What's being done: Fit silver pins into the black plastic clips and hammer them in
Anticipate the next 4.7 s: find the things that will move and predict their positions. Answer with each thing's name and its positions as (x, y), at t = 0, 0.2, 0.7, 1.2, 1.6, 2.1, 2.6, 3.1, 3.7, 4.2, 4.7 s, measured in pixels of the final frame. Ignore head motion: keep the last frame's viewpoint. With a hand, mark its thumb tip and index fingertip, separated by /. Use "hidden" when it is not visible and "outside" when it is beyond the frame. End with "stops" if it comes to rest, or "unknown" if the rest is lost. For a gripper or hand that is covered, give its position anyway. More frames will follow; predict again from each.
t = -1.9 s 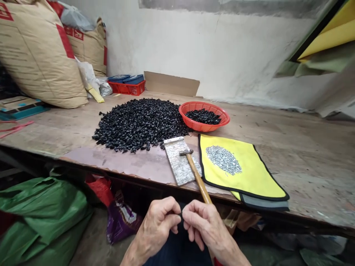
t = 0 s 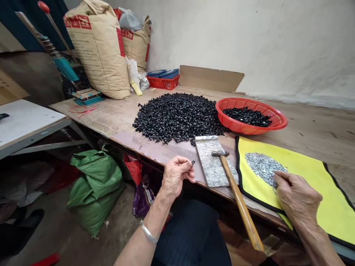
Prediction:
black plastic clip: (192, 163) (198, 171) (201, 177) (208, 181) (210, 186) (210, 187) (213, 189) (211, 186) (202, 169) stops
small silver pin: hidden hidden hidden (232, 192) (214, 185) hidden hidden hidden hidden hidden hidden
left hand: (193, 161)/(189, 163) (198, 167)/(195, 171) (199, 174)/(197, 173) (214, 185)/(208, 176) (216, 190)/(212, 183) (214, 193)/(212, 187) (216, 194)/(213, 191) (213, 188)/(209, 186) (204, 172)/(200, 168) (206, 168)/(201, 167) (204, 169)/(202, 167)
right hand: (278, 176)/(275, 175) (280, 177)/(277, 174) (289, 179)/(284, 177) (232, 196)/(234, 193) (216, 185)/(217, 183) (212, 186)/(214, 183) (214, 189)/(217, 190) (214, 185)/(216, 183) (228, 181)/(231, 178) (229, 186)/(234, 189) (230, 188)/(236, 197)

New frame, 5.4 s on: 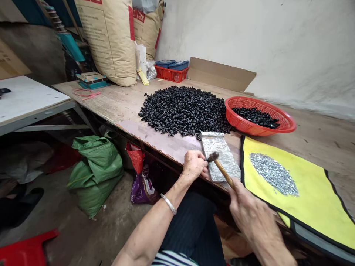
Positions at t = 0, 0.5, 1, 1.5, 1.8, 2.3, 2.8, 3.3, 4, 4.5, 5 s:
wooden-handled hammer: (226, 176) (237, 171) (240, 170) (229, 173) (235, 175) stops
black plastic clip: (206, 160) (207, 161) (207, 161) (208, 161) (206, 165) (203, 185) (203, 191) (203, 193) (227, 189) hidden hidden
small silver pin: hidden hidden hidden hidden hidden (205, 184) (204, 189) (204, 192) hidden hidden hidden
left hand: (207, 164)/(206, 161) (206, 163)/(207, 161) (207, 164)/(206, 162) (207, 163)/(206, 161) (206, 168)/(204, 167) (202, 189)/(199, 191) (205, 192)/(198, 192) (203, 194)/(197, 192) (206, 202)/(205, 194) (182, 153)/(184, 155) (198, 141)/(201, 139)
right hand: (237, 186)/(235, 172) (239, 185)/(239, 170) (239, 184)/(240, 168) (231, 184)/(230, 173) (233, 179)/(233, 173) (217, 189)/(212, 187) (210, 194)/(205, 192) (211, 195)/(205, 195) (229, 181)/(236, 190) (233, 167)/(235, 174) (234, 178)/(235, 188)

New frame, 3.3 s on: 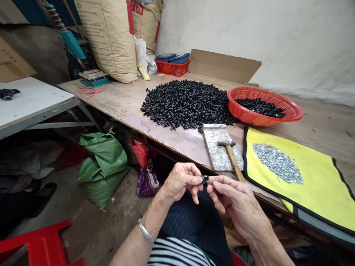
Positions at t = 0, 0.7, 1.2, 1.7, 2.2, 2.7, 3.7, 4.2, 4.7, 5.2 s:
black plastic clip: (205, 179) (229, 175) hidden hidden hidden hidden hidden hidden hidden hidden
black plastic clip: hidden hidden (200, 127) (201, 129) (193, 136) (218, 161) (228, 186) (233, 172) (234, 176) (227, 178)
small silver pin: hidden hidden hidden hidden hidden hidden hidden hidden (262, 179) (229, 178)
left hand: (204, 179)/(199, 178) (208, 187)/(207, 181) (184, 143)/(186, 145) (200, 132)/(203, 130) (194, 139)/(195, 134) (220, 163)/(221, 161) (226, 187)/(221, 186) (231, 172)/(225, 172) (233, 176)/(225, 175) (228, 181)/(225, 180)
right hand: (212, 179)/(207, 181) (230, 167)/(237, 175) (234, 154)/(237, 161) (236, 165)/(237, 176) (229, 169)/(229, 178) (227, 165)/(220, 172) (256, 168)/(253, 173) (283, 163)/(278, 164) (265, 178)/(264, 183) (231, 180)/(231, 184)

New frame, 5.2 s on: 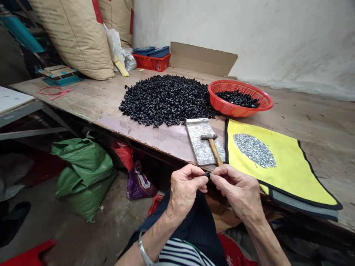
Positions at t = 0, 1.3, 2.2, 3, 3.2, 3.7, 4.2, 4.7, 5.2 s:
black plastic clip: (207, 174) (202, 177) (203, 171) (192, 146) (193, 146) (198, 160) (203, 170) (205, 171) (202, 169)
small silver pin: (210, 174) (202, 174) (206, 169) hidden hidden hidden hidden hidden hidden
left hand: (208, 177)/(206, 177) (204, 176)/(201, 177) (204, 173)/(199, 172) (195, 148)/(192, 146) (193, 149)/(191, 147) (199, 161)/(195, 158) (205, 173)/(201, 170) (205, 173)/(204, 172) (205, 170)/(201, 168)
right hand: (212, 175)/(213, 179) (206, 178)/(204, 176) (210, 172)/(208, 168) (217, 164)/(218, 170) (215, 165)/(220, 169) (218, 166)/(218, 162) (207, 171)/(206, 169) stops

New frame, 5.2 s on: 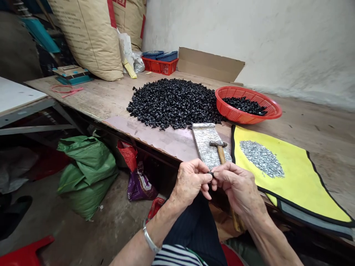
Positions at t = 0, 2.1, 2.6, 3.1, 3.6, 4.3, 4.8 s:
wooden-handled hammer: (223, 161) hidden hidden hidden (231, 172) (228, 169) (220, 159)
black plastic clip: (212, 174) (199, 180) (201, 180) (201, 180) (199, 167) (199, 146) (199, 148)
small silver pin: hidden (200, 179) (202, 179) (202, 179) (201, 167) hidden hidden
left hand: (214, 176)/(209, 174) (201, 180)/(195, 179) (200, 182)/(196, 180) (200, 183)/(196, 180) (200, 169)/(195, 168) (200, 148)/(197, 146) (199, 150)/(197, 148)

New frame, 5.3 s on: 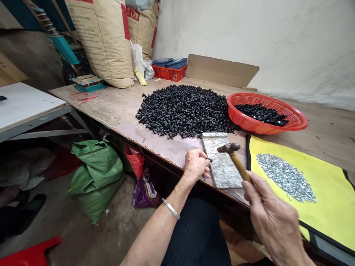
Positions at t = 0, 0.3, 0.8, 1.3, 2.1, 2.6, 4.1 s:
wooden-handled hammer: (242, 171) (229, 172) (238, 171) (252, 171) (227, 174) hidden (249, 197)
black plastic clip: (210, 160) (209, 159) (210, 160) (210, 159) (208, 160) (212, 172) (232, 187)
left hand: (211, 162)/(208, 160) (210, 161)/(208, 159) (209, 162)/(208, 159) (209, 162)/(208, 160) (209, 161)/(207, 160) (212, 173)/(208, 174) (204, 200)/(202, 197)
right hand: (243, 184)/(242, 171) (235, 183)/(232, 173) (242, 182)/(241, 169) (247, 184)/(247, 166) (233, 183)/(231, 173) unknown

